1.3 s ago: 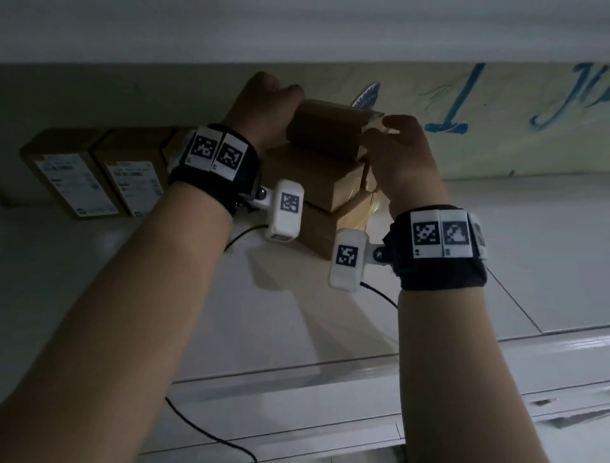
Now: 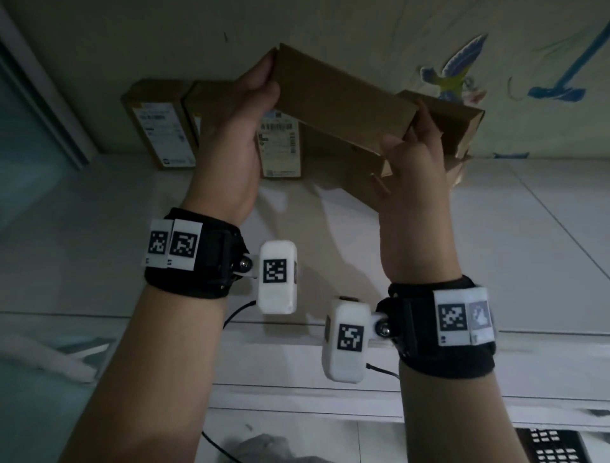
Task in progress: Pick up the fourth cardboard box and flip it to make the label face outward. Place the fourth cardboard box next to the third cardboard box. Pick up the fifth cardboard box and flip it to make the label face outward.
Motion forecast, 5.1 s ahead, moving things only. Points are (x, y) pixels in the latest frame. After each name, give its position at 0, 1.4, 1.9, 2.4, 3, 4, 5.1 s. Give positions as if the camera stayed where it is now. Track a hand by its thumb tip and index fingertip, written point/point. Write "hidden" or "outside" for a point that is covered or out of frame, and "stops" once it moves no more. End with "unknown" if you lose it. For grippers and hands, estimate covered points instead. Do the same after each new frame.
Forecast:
small brown cardboard box with white label: (343, 99) (323, 178) (418, 161) (370, 153) (344, 145) (321, 122) (317, 115)
left hand: (266, 97)/(267, 70) (306, 168)/(318, 179) (380, 161)/(391, 169) (356, 157)/(349, 157) (316, 159)/(315, 169) (304, 161)/(305, 157) (277, 155)/(280, 164)
right hand: (381, 146)/(403, 105) (294, 184)/(318, 176) (380, 182)/(412, 148) (385, 158)/(395, 138) (342, 149)/(361, 126) (335, 155)/(328, 146) (304, 158)/(325, 151)

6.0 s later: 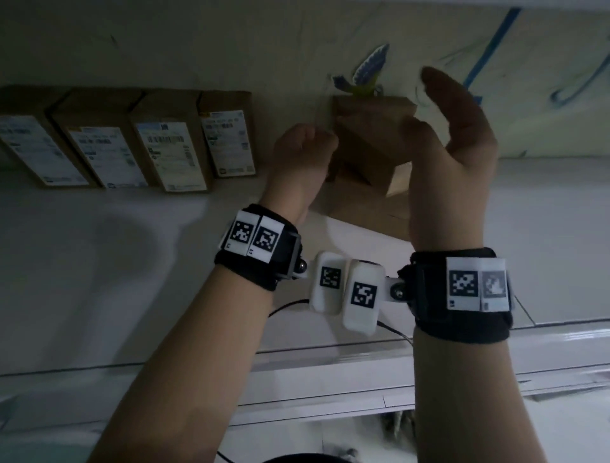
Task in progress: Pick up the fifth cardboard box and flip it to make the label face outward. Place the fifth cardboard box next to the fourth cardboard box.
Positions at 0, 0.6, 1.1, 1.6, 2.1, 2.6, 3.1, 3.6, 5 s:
small brown cardboard box with white label: (377, 150) (342, 157) (279, 147) (246, 193) (311, 173) (294, 150) (293, 138) (278, 136) (274, 132)
left hand: (331, 137)/(334, 140) (308, 128)/(314, 127) (235, 168)/(236, 121) (228, 174)/(221, 151) (207, 153)/(211, 147) (247, 159)/(247, 136) (235, 165)/(238, 155) (228, 166)/(234, 162) (182, 158)/(203, 174)
right hand: (409, 138)/(420, 96) (384, 151)/(386, 120) (311, 178)/(297, 147) (233, 171)/(271, 144) (304, 169)/(326, 155) (294, 142)/(305, 134) (298, 152)/(315, 152) (285, 159)/(297, 148) (272, 175)/(276, 155)

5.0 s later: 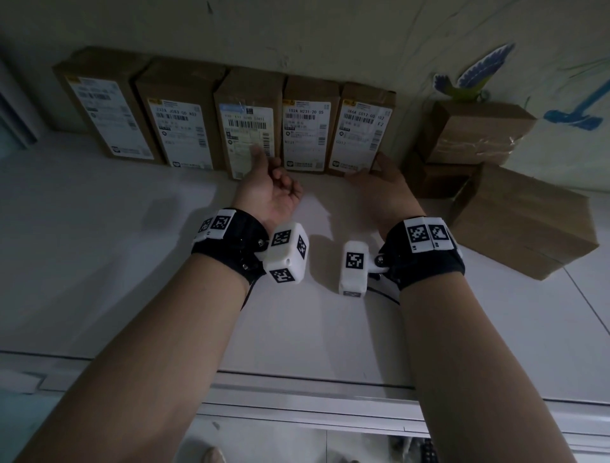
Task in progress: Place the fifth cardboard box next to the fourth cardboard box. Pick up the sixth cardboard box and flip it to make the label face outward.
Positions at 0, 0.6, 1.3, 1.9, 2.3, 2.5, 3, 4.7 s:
left hand: (256, 145)/(278, 165) (258, 147)/(277, 166) (264, 146)/(271, 172) (277, 157)/(280, 167) (280, 157)/(292, 163) (290, 149)/(317, 154) (288, 148)/(315, 152) (462, 122)/(479, 128)
right hand: (349, 177)/(354, 154) (347, 181)/(349, 166) (345, 184)/(349, 160) (340, 186)/(351, 163) (343, 180)/(347, 169) (339, 184)/(348, 173) (334, 184)/(349, 161) (517, 138)/(511, 140)

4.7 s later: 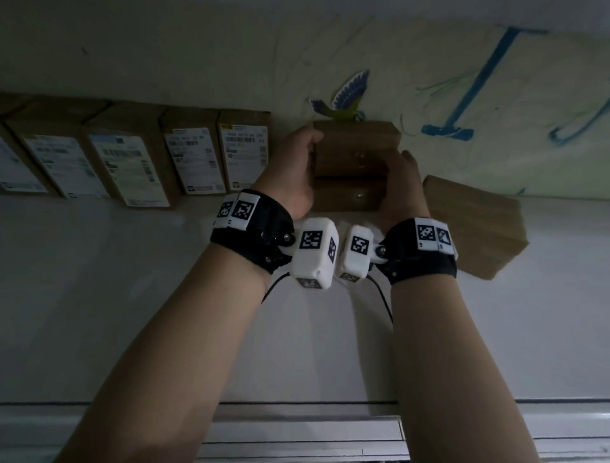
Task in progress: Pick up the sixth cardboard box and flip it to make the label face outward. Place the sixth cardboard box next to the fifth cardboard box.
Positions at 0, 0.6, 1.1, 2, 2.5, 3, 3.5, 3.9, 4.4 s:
small taped cardboard box with white label: (355, 149) (340, 153) (331, 159) (328, 172) (331, 152) (315, 176) (303, 165) (294, 158) (294, 153)
left hand: (319, 140)/(329, 145) (300, 155)/(314, 161) (275, 175)/(283, 157) (295, 147)/(301, 156) (282, 153)/(286, 158) (244, 167)/(261, 168) (258, 170)/(267, 166) (252, 176)/(260, 172) (263, 170)/(262, 172)
right hand: (379, 151)/(389, 153) (368, 162)/(381, 144) (353, 162)/(370, 163) (346, 160)/(390, 150) (330, 170)/(346, 155) (314, 196)/(342, 190) (285, 192)/(304, 189) (294, 183)/(301, 184) (297, 189)/(297, 191)

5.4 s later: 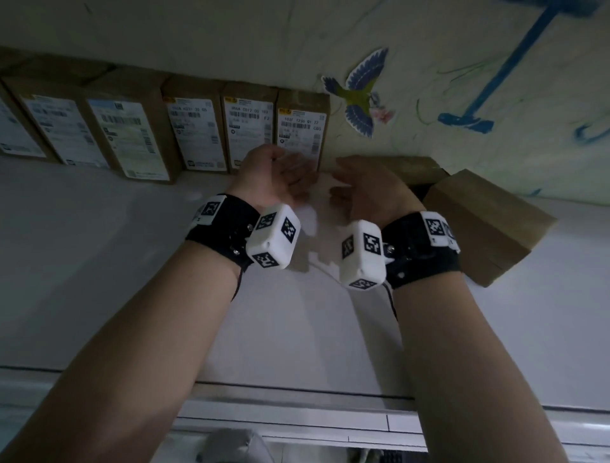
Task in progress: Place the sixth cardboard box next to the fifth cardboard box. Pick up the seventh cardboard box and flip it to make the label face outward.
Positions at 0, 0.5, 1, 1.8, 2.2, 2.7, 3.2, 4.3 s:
small brown cardboard box with white label: (415, 173) (422, 182) (431, 184) (414, 164) (420, 168) (418, 159) (419, 139) (394, 156)
left hand: (290, 158)/(300, 161) (360, 147)/(363, 157) (378, 154)/(383, 168) (367, 165)/(366, 173) (390, 158)/(350, 116) (351, 133)/(359, 144) (360, 148)/(364, 176) (387, 183)/(368, 158)
right hand: (339, 165)/(332, 175) (415, 174)/(412, 176) (397, 177)/(380, 184) (413, 170)/(411, 162) (458, 156)/(414, 157) (460, 162)/(420, 153) (405, 173)/(401, 162) (430, 168)/(422, 157)

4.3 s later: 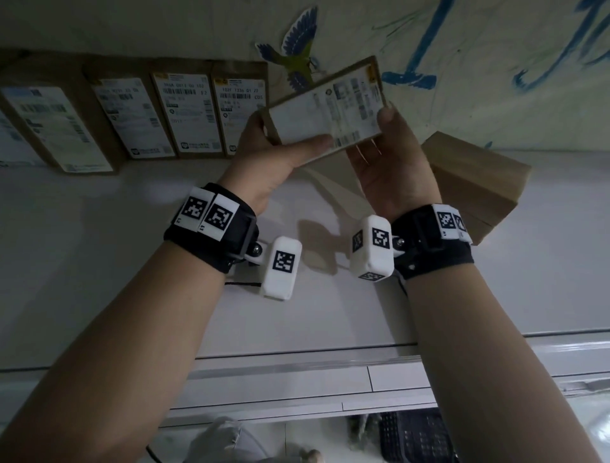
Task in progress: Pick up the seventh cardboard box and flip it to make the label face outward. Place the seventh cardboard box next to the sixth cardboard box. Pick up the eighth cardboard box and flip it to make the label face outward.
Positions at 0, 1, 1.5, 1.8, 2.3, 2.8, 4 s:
small brown cardboard box with white label: (326, 112) (303, 118) (293, 111) (289, 111) (295, 108) stops
larger brown cardboard box with white label: (478, 185) (478, 185) (478, 185) (478, 185) (478, 185) (478, 185) (379, 111)
left hand: (328, 143)/(309, 121) (253, 134)/(257, 126) (244, 130)/(251, 123) (255, 136)/(252, 129) (281, 133)/(283, 130) (380, 142)/(386, 148) (330, 77)/(319, 60)
right hand: (367, 123)/(363, 115) (312, 123)/(324, 103) (305, 118)/(317, 99) (305, 119)/(314, 120) (322, 109)/(323, 107) (509, 138)/(518, 118) (394, 146)/(392, 139)

